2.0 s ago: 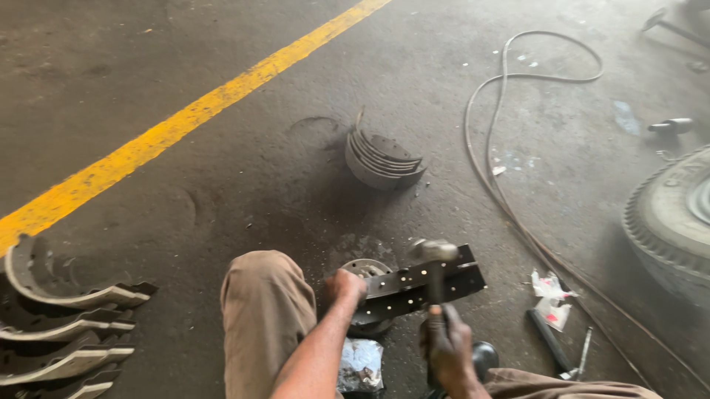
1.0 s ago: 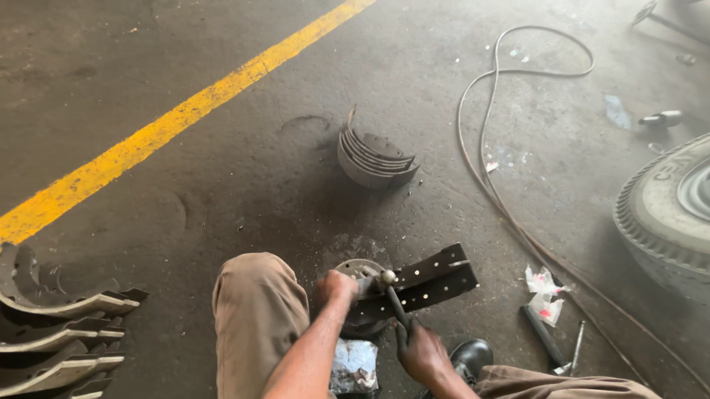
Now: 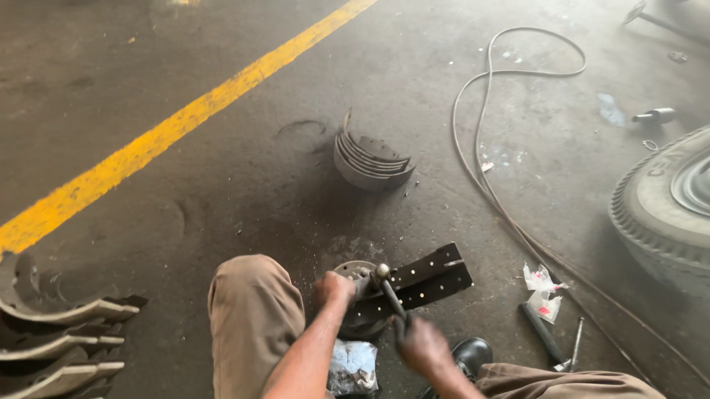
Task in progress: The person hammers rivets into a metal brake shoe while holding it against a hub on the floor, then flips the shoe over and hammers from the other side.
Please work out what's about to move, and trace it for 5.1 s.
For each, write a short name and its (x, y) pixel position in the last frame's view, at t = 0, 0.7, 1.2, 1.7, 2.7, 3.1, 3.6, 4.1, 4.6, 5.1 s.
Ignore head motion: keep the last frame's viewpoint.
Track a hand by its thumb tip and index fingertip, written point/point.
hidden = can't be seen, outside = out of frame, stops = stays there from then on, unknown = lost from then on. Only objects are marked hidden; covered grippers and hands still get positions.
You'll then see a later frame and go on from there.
curved metal brake shoe with rivets: (404, 287) (394, 276) (397, 273) (371, 271) (341, 278) (356, 286) (354, 294) stops
ball-peen hammer: (395, 304) (436, 327) (397, 316) (391, 311) (419, 297) (450, 270) (400, 321) (399, 310) (396, 296) (410, 287)
left hand: (352, 278)/(340, 280) (347, 279)/(336, 287) (358, 281)/(347, 280) (403, 230)/(388, 200) (317, 248)/(297, 246) (321, 308)/(304, 240) (315, 303)/(315, 253) (313, 304)/(314, 260) stops
right hand: (397, 314)/(405, 328) (427, 322)/(411, 321) (375, 322)/(373, 322) (376, 319)/(374, 318) (397, 302)/(404, 298) (429, 281)/(435, 286) (392, 345)/(404, 347) (409, 320)/(408, 324) (400, 317)/(404, 332) (401, 305)/(406, 317)

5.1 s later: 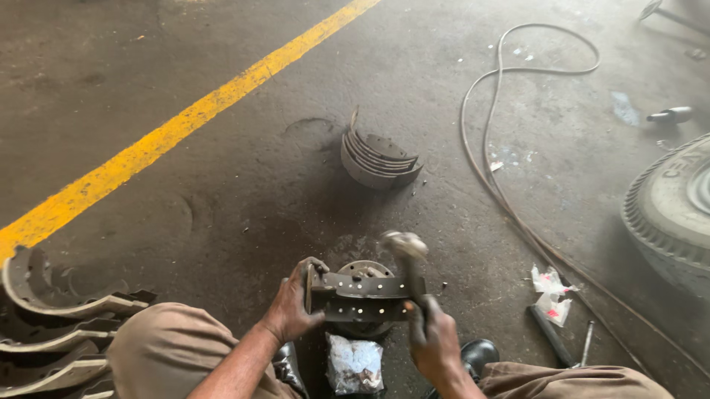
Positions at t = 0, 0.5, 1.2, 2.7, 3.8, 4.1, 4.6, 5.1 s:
curved metal brake shoe with rivets: (363, 299) (363, 300) (378, 308) (357, 300) (357, 304) (354, 297) (363, 288) (356, 285)
ball-peen hammer: (416, 288) (400, 309) (453, 306) (417, 290) (416, 300) (418, 291) (441, 294) (413, 309)
left hand: (326, 308)/(322, 267) (325, 309)/(322, 266) (341, 337)/(336, 280) (326, 318)/(322, 268) (333, 355)/(329, 300) (324, 327)/(320, 276) (331, 293)/(329, 237) (327, 286)/(324, 244)
right hand: (407, 307)/(413, 319) (405, 324)/(412, 333) (429, 308)/(432, 306) (402, 299)/(404, 299) (403, 308)/(403, 308) (402, 298)/(404, 298) (422, 300)/(424, 309) (405, 331)/(413, 342)

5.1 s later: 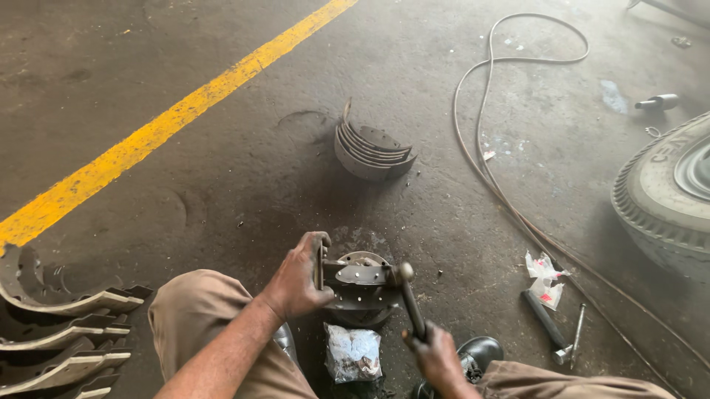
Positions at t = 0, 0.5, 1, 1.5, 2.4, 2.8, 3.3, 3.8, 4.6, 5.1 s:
curved metal brake shoe with rivets: (357, 286) (357, 286) (359, 290) (362, 289) (369, 289) (358, 255) (360, 259) (364, 258) (359, 257) (358, 257)
ball-peen hammer: (413, 308) (402, 285) (421, 275) (410, 304) (428, 290) (422, 255) (420, 270) (439, 284) (411, 310) (403, 291)
left hand: (328, 287)/(325, 244) (328, 289)/(323, 241) (326, 297)/(323, 246) (328, 300)/(324, 246) (336, 277)/(337, 227) (332, 226)/(336, 182) (332, 249)/(336, 197) (353, 217)/(348, 188) (344, 214)/(343, 178) (345, 214)/(343, 177)
right hand: (406, 330)/(413, 340) (406, 302)/(409, 324) (419, 297)/(415, 316) (418, 308)/(415, 324) (411, 295)/(411, 295) (408, 266)/(407, 265) (405, 281)/(402, 283) (426, 303)/(430, 309) (411, 316)/(414, 326) (412, 308)/(417, 325)

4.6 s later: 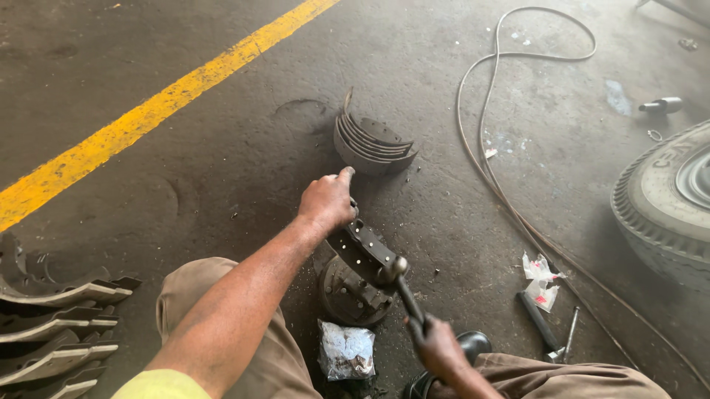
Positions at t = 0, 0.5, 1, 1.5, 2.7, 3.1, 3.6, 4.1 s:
curved metal brake shoe with rivets: (361, 250) (360, 251) (362, 249) (363, 247) (369, 246) (381, 245) (389, 257) (391, 291)
ball-peen hammer: (410, 305) (403, 286) (419, 282) (405, 297) (444, 288) (474, 281) (502, 270) (499, 268)
left hand: (348, 207)/(347, 169) (349, 207)/(347, 169) (352, 207)/(351, 168) (352, 203)/(349, 166) (332, 171)/(346, 190) (315, 166)/(336, 188) (308, 196)/(326, 216) (358, 302)/(346, 282)
right hand: (411, 311)/(412, 321) (412, 303)/(415, 320) (414, 300)/(418, 311) (409, 307)/(414, 319) (429, 290)/(425, 290) (456, 288)/(452, 286) (486, 288)/(479, 279) (481, 277)/(476, 270)

